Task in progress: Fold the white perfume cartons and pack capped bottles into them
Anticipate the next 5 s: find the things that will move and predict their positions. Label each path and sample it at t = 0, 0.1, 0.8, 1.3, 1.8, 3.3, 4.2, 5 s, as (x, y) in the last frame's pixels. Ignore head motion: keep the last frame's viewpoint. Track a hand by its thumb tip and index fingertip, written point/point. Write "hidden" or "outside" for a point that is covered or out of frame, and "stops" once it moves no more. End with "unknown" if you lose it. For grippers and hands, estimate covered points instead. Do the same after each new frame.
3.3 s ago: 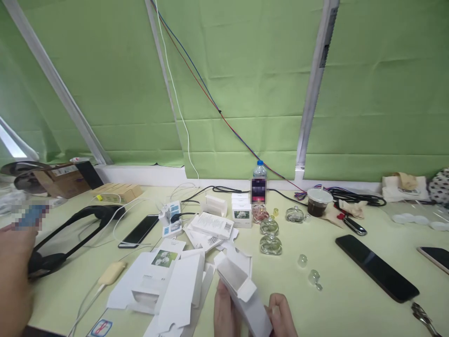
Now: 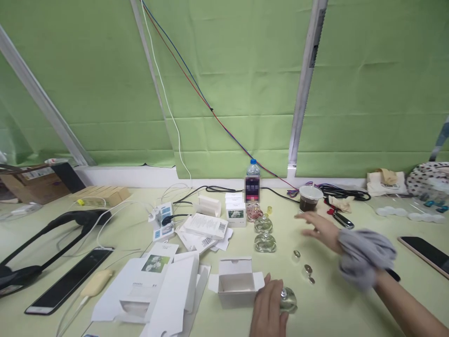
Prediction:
clear glass perfume bottle: (286, 301) (287, 302) (289, 307) (288, 311) (288, 312) (289, 317) stops
silver bottle cap: (299, 216) (299, 216) (326, 245) (314, 270) (298, 304) hidden hidden hidden
left hand: (275, 311)/(282, 283) (276, 309)/(283, 284) (278, 317)/(287, 292) (280, 321)/(288, 300) (281, 330)/(290, 298) (282, 330)/(289, 289) (281, 330)/(288, 289) (281, 333)/(291, 293)
right hand: (300, 233)/(295, 224) (299, 211)/(298, 206) (313, 245)/(312, 247) (307, 318)/(302, 318) (305, 307)/(297, 301) (294, 309)/(281, 301) (303, 315)/(283, 298) (301, 318)/(282, 304)

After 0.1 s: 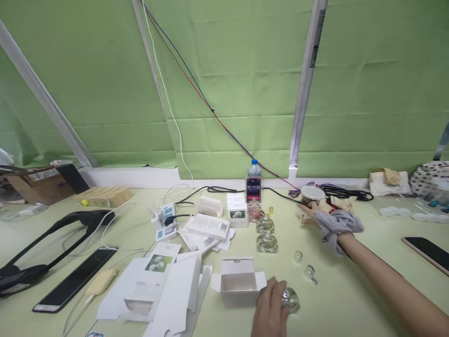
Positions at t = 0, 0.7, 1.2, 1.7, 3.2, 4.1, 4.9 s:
clear glass perfume bottle: (289, 301) (290, 306) (290, 310) (290, 311) (291, 316) stops
silver bottle cap: (300, 217) (328, 244) (316, 269) (300, 302) hidden hidden hidden
left hand: (278, 308)/(284, 283) (280, 316)/(289, 292) (282, 320)/(290, 299) (283, 328)/(292, 297) (284, 329)/(291, 288) (283, 329)/(290, 288) (283, 331)/(293, 292)
right hand: (301, 210)/(300, 206) (315, 244)/(314, 247) (309, 318)/(304, 317) (307, 306)/(299, 300) (296, 307)/(283, 299) (305, 314)/(285, 297) (303, 317)/(284, 302)

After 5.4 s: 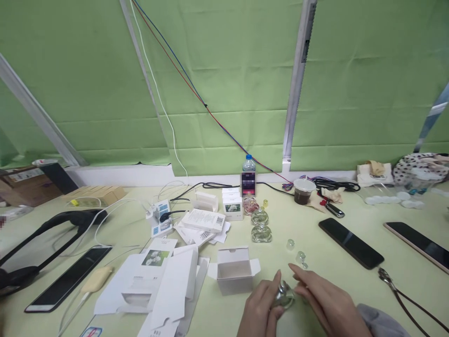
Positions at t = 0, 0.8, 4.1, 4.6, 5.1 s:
clear glass perfume bottle: (283, 298) (284, 303) hidden hidden (283, 273)
silver bottle cap: hidden (296, 272) hidden hidden (308, 264)
left hand: (276, 310)/(281, 273) (284, 312)/(287, 281) unknown
right hand: (304, 287)/(290, 269) (304, 273)/(298, 264) unknown

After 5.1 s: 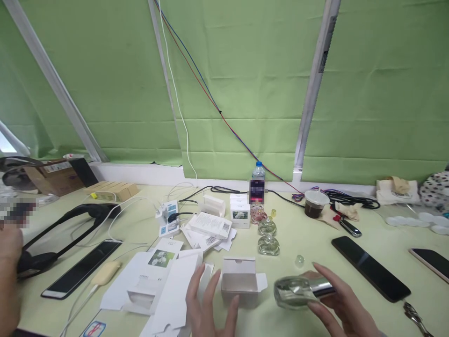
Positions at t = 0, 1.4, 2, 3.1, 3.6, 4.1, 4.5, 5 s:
white perfume carton: (240, 285) (244, 285) (245, 281) (267, 291) stops
clear glass perfume bottle: (293, 292) (235, 293) hidden (265, 291) (265, 291) (266, 293) stops
silver bottle cap: (321, 286) hidden hidden (267, 287) (266, 288) (266, 289) (267, 288) (266, 293)
left hand: (227, 292)/(219, 275) (238, 295)/(241, 286) (233, 293)/(233, 281) (255, 297)/(238, 273) (250, 291)/(250, 282) (251, 290)/(255, 292) (254, 282)/(250, 269) (253, 287)/(252, 286)
right hand: (316, 298)/(311, 267) (247, 293)/(237, 290) (241, 290)/(236, 287) unknown

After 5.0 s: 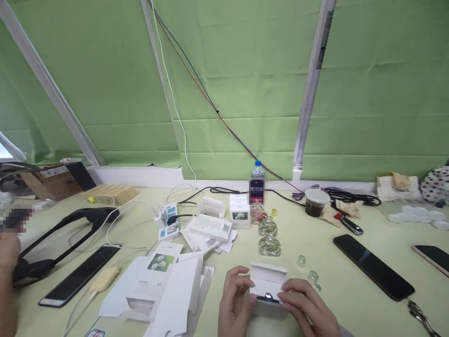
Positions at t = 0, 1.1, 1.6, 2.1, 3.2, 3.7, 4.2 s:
left hand: (254, 290)/(254, 289) (253, 290)/(248, 279) (252, 290)/(243, 278) (253, 284)/(247, 277) (260, 291)/(250, 274) (260, 302)/(252, 275) (257, 281)/(262, 282)
right hand: (290, 302)/(279, 302) (280, 298)/(267, 287) (280, 300)/(266, 288) (279, 302)/(265, 288) (279, 301)/(266, 288) (280, 309)/(265, 293) (283, 308)/(265, 292)

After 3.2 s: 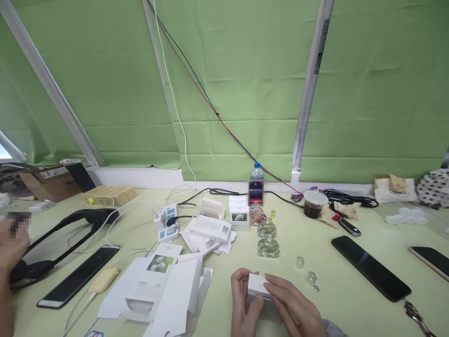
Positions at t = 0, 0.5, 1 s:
left hand: (258, 292)/(249, 275) (259, 302)/(251, 276) (256, 281)/(261, 283)

